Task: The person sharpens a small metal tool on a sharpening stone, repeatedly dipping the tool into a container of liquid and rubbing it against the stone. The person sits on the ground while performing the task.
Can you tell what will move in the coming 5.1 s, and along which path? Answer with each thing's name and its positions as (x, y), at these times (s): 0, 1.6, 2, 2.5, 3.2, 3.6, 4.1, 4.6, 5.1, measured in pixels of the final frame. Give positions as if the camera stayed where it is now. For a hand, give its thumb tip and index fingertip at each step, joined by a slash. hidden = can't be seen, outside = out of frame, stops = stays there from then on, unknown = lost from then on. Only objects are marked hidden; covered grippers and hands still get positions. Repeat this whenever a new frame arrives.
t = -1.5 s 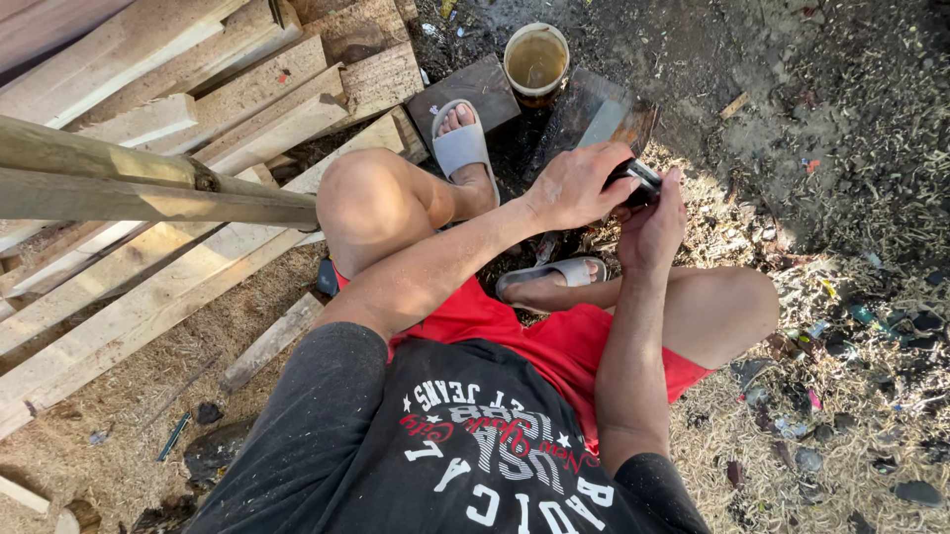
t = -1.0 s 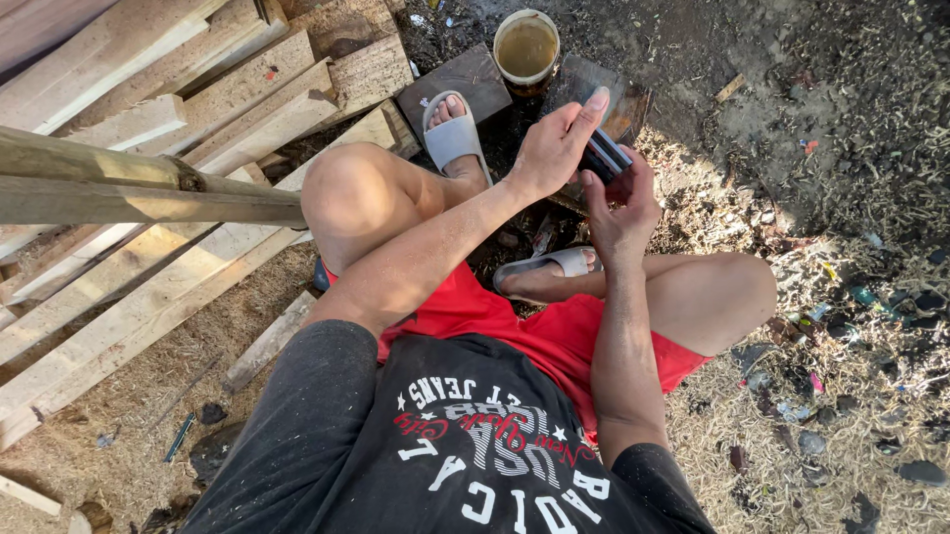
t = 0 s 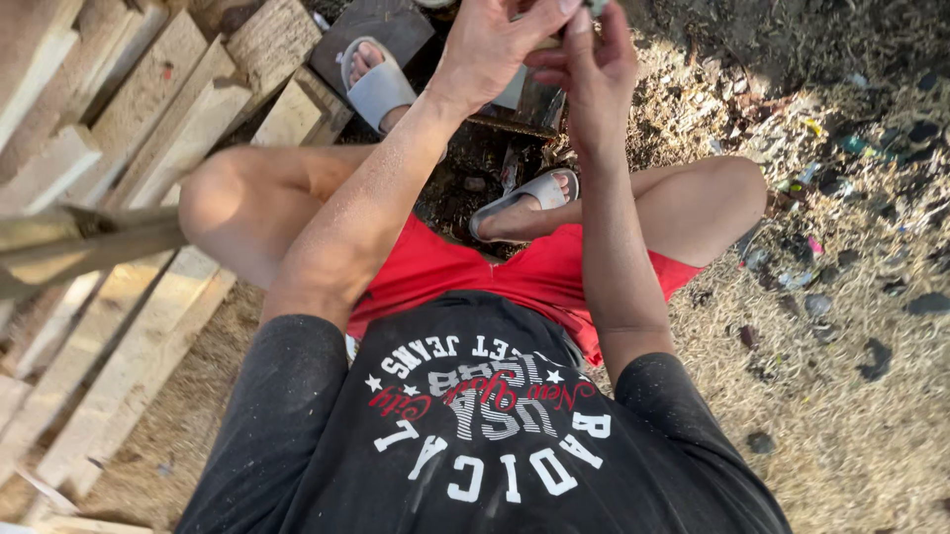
small dark metal blade tool: (588, 9) hidden (506, 81) (507, 72) (502, 105) (515, 54) (515, 53) (515, 52) (508, 83)
left hand: (546, 22)/(548, 24) (511, 100)/(499, 71) (512, 91)/(499, 59) (515, 68)/(503, 39) (516, 81)/(514, 49) (518, 63)/(513, 28) (515, 64)/(502, 44) (518, 79)/(507, 50) (517, 72)/(511, 40)
right hand: (587, 27)/(581, 5) (521, 133)/(526, 121) (525, 78)/(525, 54) (522, 78)/(521, 52) (524, 84)/(520, 74) (531, 84)/(524, 54) (526, 85)/(527, 70) (523, 95)/(524, 71) (524, 76)/(523, 51)

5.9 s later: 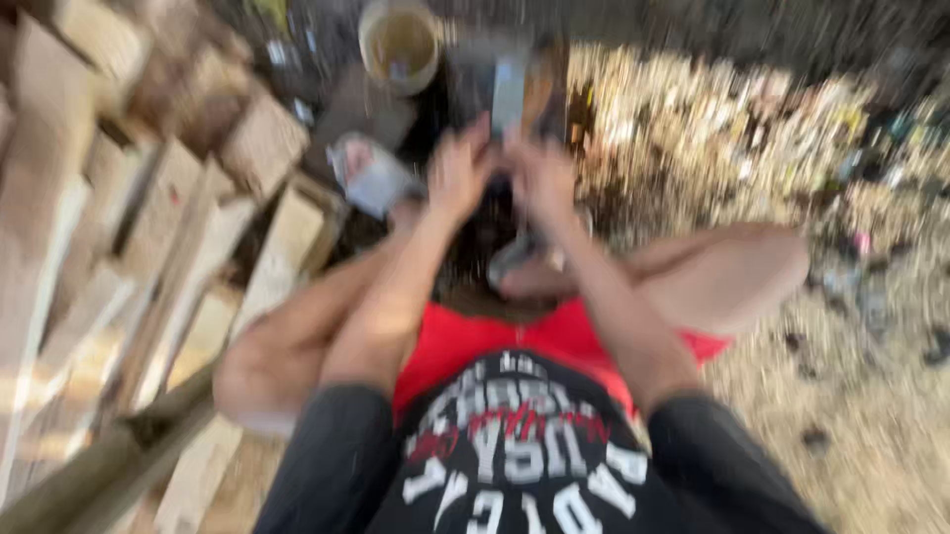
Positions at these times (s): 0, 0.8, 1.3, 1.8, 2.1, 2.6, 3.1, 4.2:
small dark metal blade tool: (496, 145) (492, 111) (512, 121) (505, 177) (504, 170) (503, 158) (502, 93) (510, 119)
left hand: (499, 152)/(484, 118) (510, 139)/(491, 107) (518, 145)/(504, 108) (511, 154)/(499, 118) (510, 152)/(501, 120) (506, 147)/(499, 109) (501, 147)/(496, 123) (505, 135)/(498, 108)

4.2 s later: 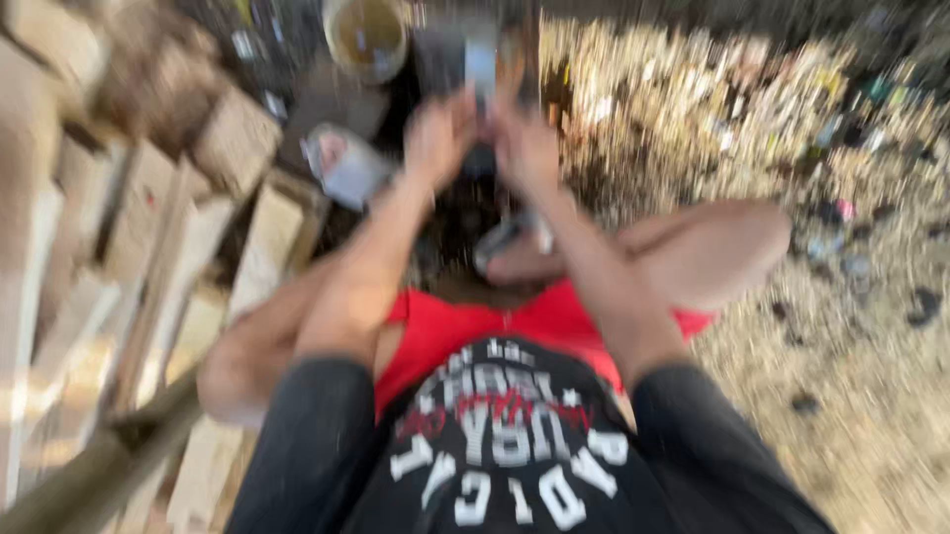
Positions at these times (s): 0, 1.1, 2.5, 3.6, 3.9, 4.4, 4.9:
small dark metal blade tool: (484, 108) (481, 137) (487, 149) hidden hidden hidden (489, 160)
left hand: (480, 126)/(472, 97) (479, 141)/(469, 117) (465, 149)/(479, 122) unknown
right hand: (499, 134)/(490, 112) (500, 149)/(496, 123) (483, 148)/(487, 117) (487, 148)/(486, 127) (487, 136)/(493, 113) (489, 152)/(492, 132) (487, 139)/(484, 103)

